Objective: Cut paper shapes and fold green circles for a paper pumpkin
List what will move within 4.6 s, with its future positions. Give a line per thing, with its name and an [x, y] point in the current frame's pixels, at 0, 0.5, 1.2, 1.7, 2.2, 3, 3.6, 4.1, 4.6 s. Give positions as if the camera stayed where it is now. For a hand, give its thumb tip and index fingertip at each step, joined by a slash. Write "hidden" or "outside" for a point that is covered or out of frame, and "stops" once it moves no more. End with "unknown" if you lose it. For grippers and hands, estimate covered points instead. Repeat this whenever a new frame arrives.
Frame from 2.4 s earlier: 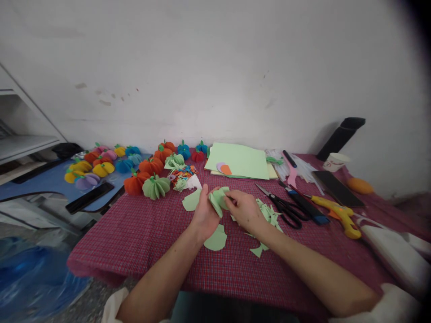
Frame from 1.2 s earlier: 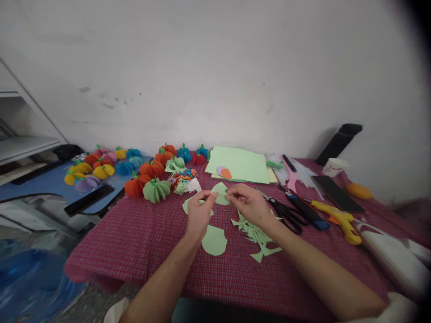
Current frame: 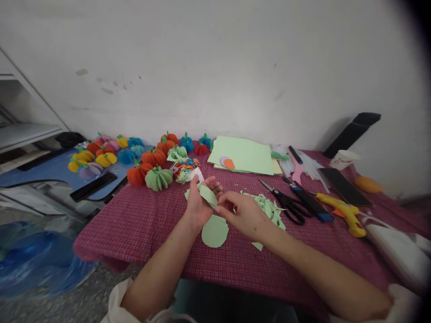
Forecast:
handful of green paper cutouts: [209, 196] [218, 198] [221, 201] [220, 201] [220, 200] [224, 199] stops
left hand: [199, 175]/[214, 179] [212, 180]/[224, 186] [221, 186]/[226, 183] [221, 186]/[227, 184] [222, 187]/[227, 185] [223, 187]/[229, 187] [223, 187]/[229, 187] [221, 186]/[227, 187] [221, 187]/[225, 187]
right hand: [219, 210]/[220, 210] [222, 200]/[219, 200] [226, 195]/[224, 199] [225, 193]/[224, 199] [226, 192]/[226, 199] [232, 192]/[224, 190] [230, 191]/[226, 192] stops

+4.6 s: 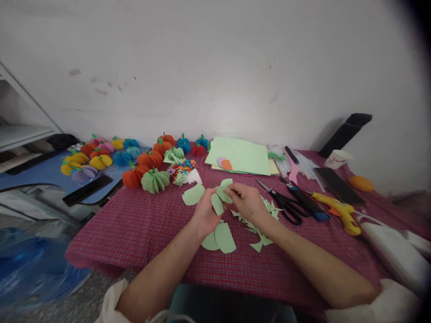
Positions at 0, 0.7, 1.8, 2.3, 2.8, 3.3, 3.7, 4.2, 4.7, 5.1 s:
handful of green paper cutouts: [220, 197] [233, 219] [207, 211] [194, 202] [194, 201] [229, 202] [234, 202] [235, 198] [236, 195] [240, 191]
left hand: [218, 188]/[222, 188] [221, 210]/[223, 209] [221, 216]/[220, 218] [207, 200]/[208, 202] [196, 187]/[199, 187] [228, 186]/[234, 190] [238, 197]/[236, 193] [237, 194]/[233, 195] [238, 196]/[236, 196] [235, 193]/[229, 188]
right hand: [228, 190]/[225, 192] [233, 214]/[232, 211] [239, 233]/[234, 225] [226, 224]/[225, 229] [215, 231]/[207, 225] [231, 212]/[227, 202] [237, 202]/[234, 209] [241, 197]/[240, 205] [239, 197]/[239, 204] [246, 193]/[244, 198]

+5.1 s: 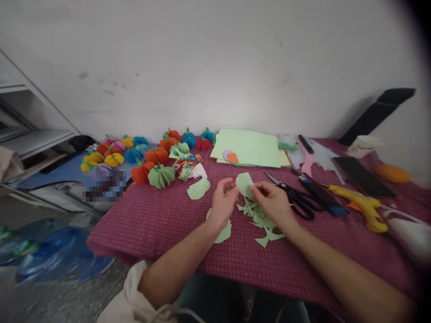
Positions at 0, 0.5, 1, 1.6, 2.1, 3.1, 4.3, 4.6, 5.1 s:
handful of green paper cutouts: [244, 185] [240, 188] [243, 186] [243, 186] [235, 208] hidden hidden hidden hidden
stack of green paper circles: [223, 232] [223, 232] [223, 232] [223, 232] [223, 232] [217, 226] [231, 214] [229, 203] [230, 201]
left hand: [239, 187]/[233, 182] [240, 186]/[238, 188] [237, 184]/[239, 185] [239, 185]/[241, 185] [193, 193]/[195, 189] [212, 248]/[221, 239] [235, 206]/[242, 200] [229, 194]/[236, 189] [233, 196]/[239, 190]
right hand: [251, 187]/[249, 192] [247, 190]/[251, 198] [253, 184]/[250, 187] [248, 189]/[246, 190] [237, 204]/[237, 204] [211, 222]/[217, 216] [227, 219]/[228, 226] [229, 214]/[228, 228] [230, 217]/[233, 233]

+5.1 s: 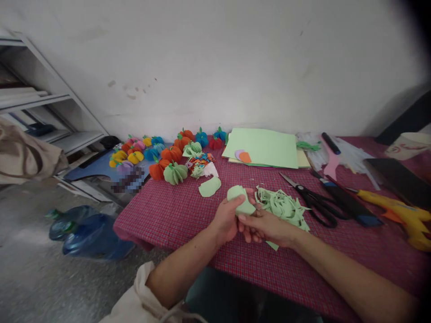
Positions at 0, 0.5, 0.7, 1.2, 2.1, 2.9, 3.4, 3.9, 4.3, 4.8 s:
stack of green paper circles: [240, 200] [231, 198] [236, 193] [239, 184] [269, 205] [270, 202] [244, 225] [234, 234] stops
left hand: [243, 195]/[250, 190] [228, 190]/[229, 180] [233, 186]/[234, 175] [237, 182]/[240, 176] [268, 214]/[274, 211] [264, 206]/[262, 212] [226, 225]/[230, 208] unknown
right hand: [239, 216]/[243, 232] [265, 229]/[251, 219] [262, 235]/[245, 222] [280, 239]/[265, 230] [270, 209]/[265, 207] [270, 208]/[271, 213] [247, 225]/[247, 225] [235, 233]/[242, 236] [236, 233]/[240, 234] [236, 233]/[239, 233]

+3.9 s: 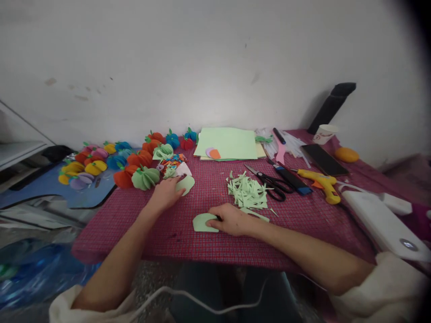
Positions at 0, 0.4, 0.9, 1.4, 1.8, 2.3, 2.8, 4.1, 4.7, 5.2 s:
stack of green paper circles: [205, 223] [205, 222] [205, 223] [205, 223] [206, 223] [206, 222] [206, 223] [207, 203] [190, 204] [190, 206]
stack of green paper circles: [185, 185] [186, 185] [185, 185] [186, 184] [190, 183] [175, 177] [176, 181] [153, 199] stops
right hand: [209, 224]/[215, 225] [210, 224]/[214, 224] [210, 224]/[213, 224] [210, 224]/[214, 224] [210, 224]/[214, 224] [210, 224]/[215, 224] [210, 224]/[214, 225] [207, 204]/[209, 208] [193, 205]/[193, 200] [198, 204]/[202, 194]

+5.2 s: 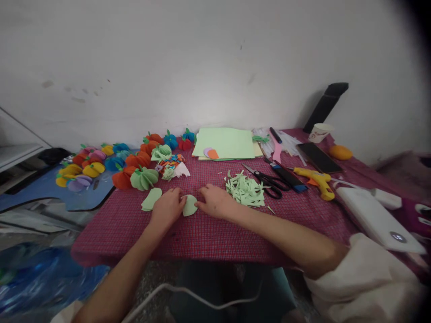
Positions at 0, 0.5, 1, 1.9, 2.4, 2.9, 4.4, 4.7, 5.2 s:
pile of green paper scraps: [245, 189] [245, 189] [244, 192] [242, 188] [232, 178] [229, 181] [222, 185] [218, 181] [215, 180]
left hand: [187, 197]/[184, 196] [229, 201]/[224, 179] [234, 186]/[233, 173] [241, 196]/[237, 195] [239, 176]/[237, 169] [229, 177]/[230, 170] [224, 171]/[224, 174] [218, 167]/[219, 174] [213, 166]/[214, 176]
right hand: [197, 203]/[201, 194] [272, 214]/[261, 186] [252, 210]/[246, 177] [246, 195]/[244, 191] [233, 180]/[230, 180] [239, 177]/[231, 174] [220, 182]/[218, 183] [228, 174]/[221, 174] [221, 171]/[221, 173]

